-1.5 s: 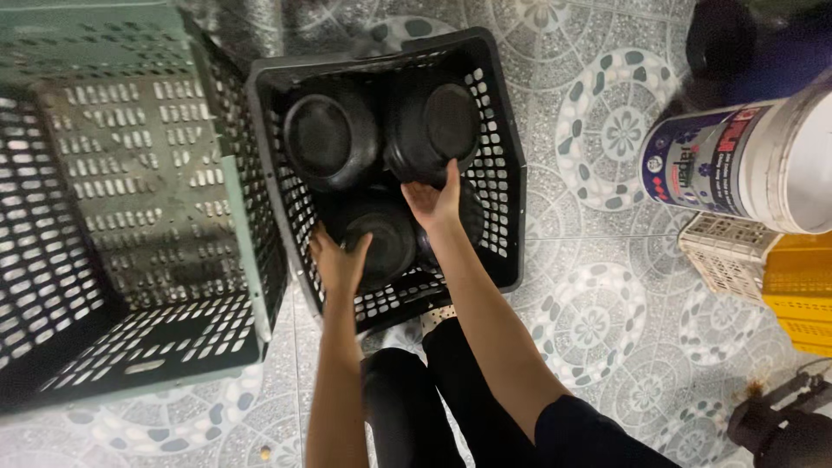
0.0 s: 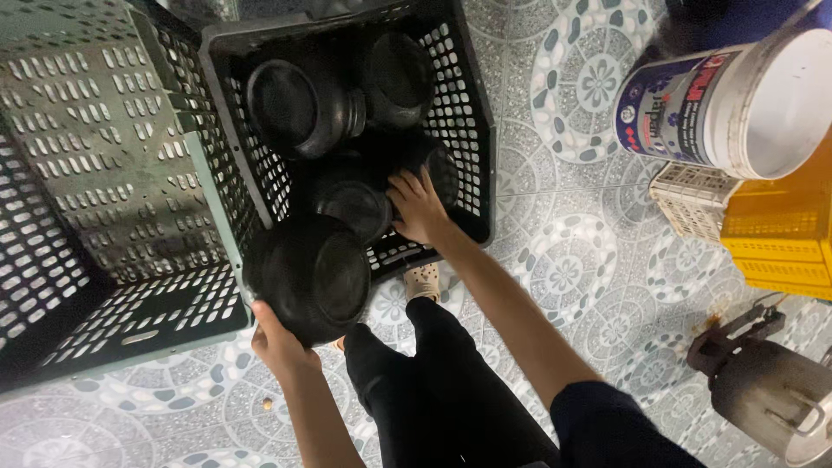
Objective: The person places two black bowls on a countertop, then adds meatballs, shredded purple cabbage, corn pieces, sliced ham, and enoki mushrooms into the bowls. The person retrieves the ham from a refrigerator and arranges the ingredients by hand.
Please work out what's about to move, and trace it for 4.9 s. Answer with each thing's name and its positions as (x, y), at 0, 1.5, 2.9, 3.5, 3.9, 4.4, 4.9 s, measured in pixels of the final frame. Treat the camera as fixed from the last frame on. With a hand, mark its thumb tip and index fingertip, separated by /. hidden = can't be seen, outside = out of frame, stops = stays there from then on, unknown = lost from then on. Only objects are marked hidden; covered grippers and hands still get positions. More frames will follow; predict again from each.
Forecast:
black two-handled bowl: (307, 277) outside outside outside outside outside outside
black two-handled bowl: (424, 175) (372, 320) outside outside outside outside outside
left hand: (256, 302)/(284, 294) outside outside outside outside outside outside
right hand: (392, 225)/(385, 185) (486, 374)/(485, 380) outside outside outside outside outside

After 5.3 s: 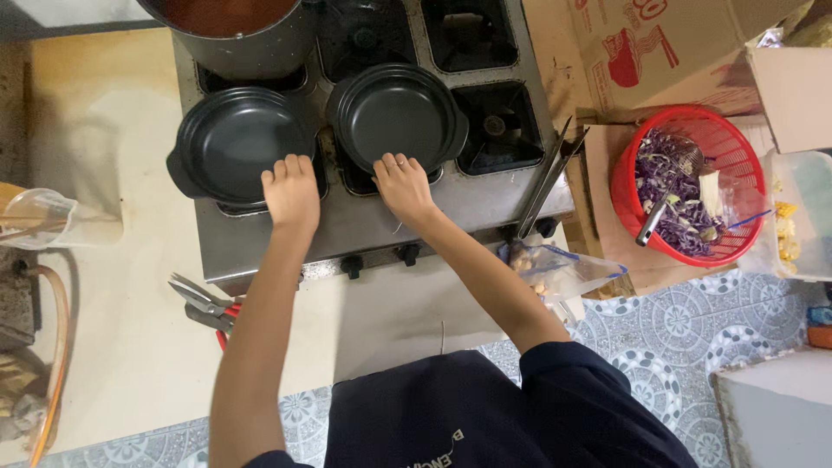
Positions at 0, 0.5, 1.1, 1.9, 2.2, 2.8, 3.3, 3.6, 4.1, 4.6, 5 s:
black two-handled bowl: (243, 146) (246, 144) (238, 166) stops
black two-handled bowl: (397, 120) (398, 124) (385, 165) stops
clear zip bag of meatballs: (559, 276) (559, 276) (551, 308) (544, 303) (554, 303) (604, 314) (597, 299) (597, 299) (597, 299) (567, 335) (559, 339)
handful of four meatballs: hidden hidden hidden hidden hidden (542, 297) (447, 213) (380, 155) (374, 194) stops
left hand: (303, 171)/(302, 156) (328, 180)/(303, 149) (520, 318)/(510, 301) (512, 287)/(505, 289) (518, 289)/(511, 289) (530, 282)/(510, 281) (427, 231)/(442, 244) (397, 231)/(411, 243) (485, 278)/(477, 283) (517, 319)/(506, 319) (510, 310)/(503, 313)
right hand: (374, 178)/(377, 165) (369, 189)/(372, 163) (556, 316)/(549, 309) (501, 306)/(500, 267) (503, 298)/(504, 290) (532, 280)/(521, 287) (405, 128)/(400, 128) (353, 151)/(352, 148) (490, 216)/(495, 216) (512, 309)/(516, 306) (530, 326)/(530, 320)

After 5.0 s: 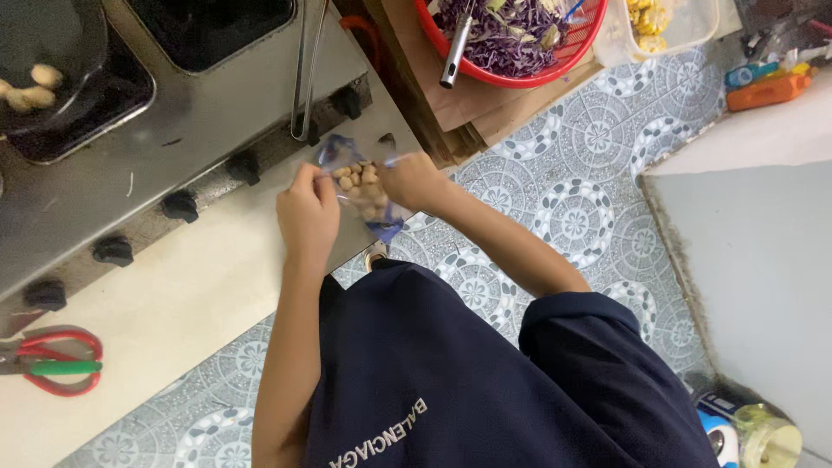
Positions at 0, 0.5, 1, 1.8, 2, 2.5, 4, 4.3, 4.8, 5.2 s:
clear zip bag of meatballs: (364, 185) (373, 193) (369, 192) (360, 190) (341, 175) (341, 175) (361, 205) (361, 200) (336, 212) (336, 212)
handful of three meatballs: hidden hidden hidden (339, 165) (288, 160) outside hidden outside stops
left hand: (328, 174)/(325, 180) (357, 183)/(351, 189) (349, 186)/(342, 192) (315, 177)/(305, 193) (246, 163)/(264, 183) (37, 202)/(74, 209) (334, 196)/(327, 201) (337, 187)/(331, 193) (231, 182)/(223, 194) (69, 227)/(88, 239)
right hand: (384, 182)/(386, 176) (343, 188)/(345, 142) (340, 198)/(334, 185) (334, 186)/(324, 177) (286, 182)/(273, 179) outside (338, 189)/(343, 180) (341, 174)/(347, 164) (286, 199)/(270, 181) outside

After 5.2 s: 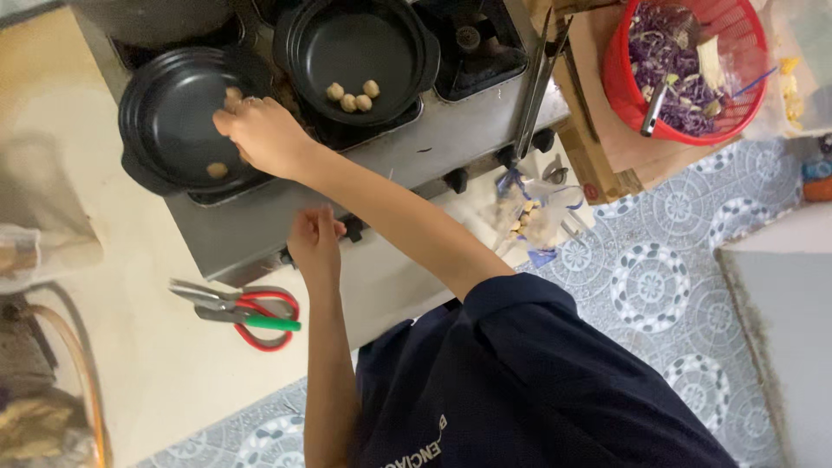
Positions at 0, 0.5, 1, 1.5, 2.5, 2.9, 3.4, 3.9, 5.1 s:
handful of shredded purple cabbage: hidden hidden hidden hidden (653, 76) (658, 78) (698, 62) (640, 34) (336, 54)
left hand: (326, 206)/(329, 219) (416, 199)/(417, 206) (630, 173)/(622, 172) (610, 144)/(589, 124) (637, 138)/(609, 117) (648, 124)/(623, 107) (656, 95)/(630, 98) (624, 51)/(648, 53) outside
right hand: (237, 146)/(221, 129) (404, 124)/(410, 121) (663, 115)/(668, 104) (633, 148)/(627, 82) (676, 97)/(689, 61) (683, 89)/(692, 61) (725, 68)/(745, 38) (694, 17)/(695, 3) (356, 68)/outside

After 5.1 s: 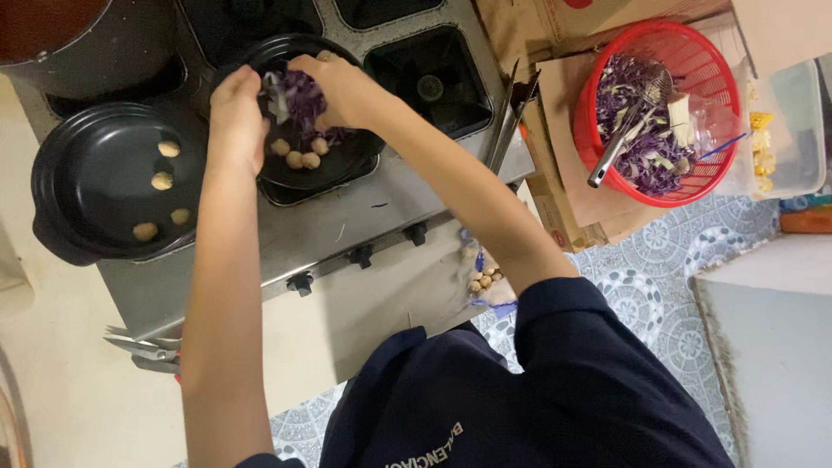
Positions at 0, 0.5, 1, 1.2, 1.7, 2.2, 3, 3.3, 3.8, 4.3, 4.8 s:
small handful of shredded purple cabbage: hidden hidden hidden hidden hidden hidden (708, 134) (627, 120) (308, 75) (292, 80) (291, 83)
left hand: (253, 53)/(252, 40) (300, 105)/(306, 80) (282, 105)/(289, 99) (302, 115)/(303, 109) (529, 195)/(531, 188) (608, 223)/(611, 202) (600, 141)/(602, 143) (514, 126)/(533, 117) (275, 129)/(295, 116) (280, 109)/(267, 82) (291, 125)/(275, 101)
right hand: (312, 125)/(280, 57) (339, 108)/(308, 81) (332, 124)/(316, 113) (329, 120)/(323, 110) (604, 165)/(600, 166) (618, 154)/(633, 121) (693, 146)/(696, 126) (625, 141)/(626, 112) (313, 94)/(299, 64) (303, 80)/(288, 67) (315, 92)/(301, 78)

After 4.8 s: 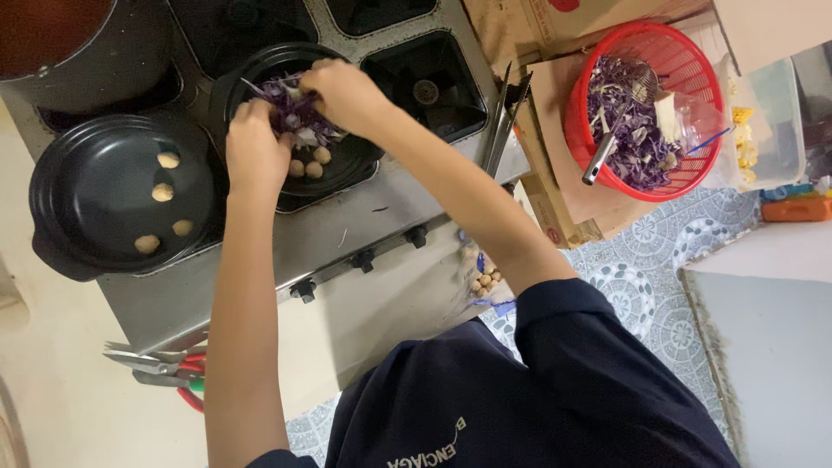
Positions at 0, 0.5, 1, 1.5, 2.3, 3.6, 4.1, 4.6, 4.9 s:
small handful of shredded purple cabbage: (289, 94) (292, 64) (454, 105) (638, 147) hidden hidden hidden hidden hidden
large handful of shredded purple and green cabbage: hidden hidden hidden hidden (617, 147) (628, 108) (650, 117) (652, 115) (581, 96)
left hand: (289, 134)/(273, 111) (251, 94)/(242, 69) (415, 108)/(461, 113) (600, 138)/(601, 150) (585, 145)/(582, 150) (605, 128)/(604, 130) (617, 122)/(629, 113) (617, 114)/(649, 98) (548, 96)/(586, 72)
right hand: (312, 102)/(298, 89) (311, 76)/(305, 50) (476, 126)/(477, 108) (633, 160)/(635, 145) (626, 153)/(621, 137) unknown

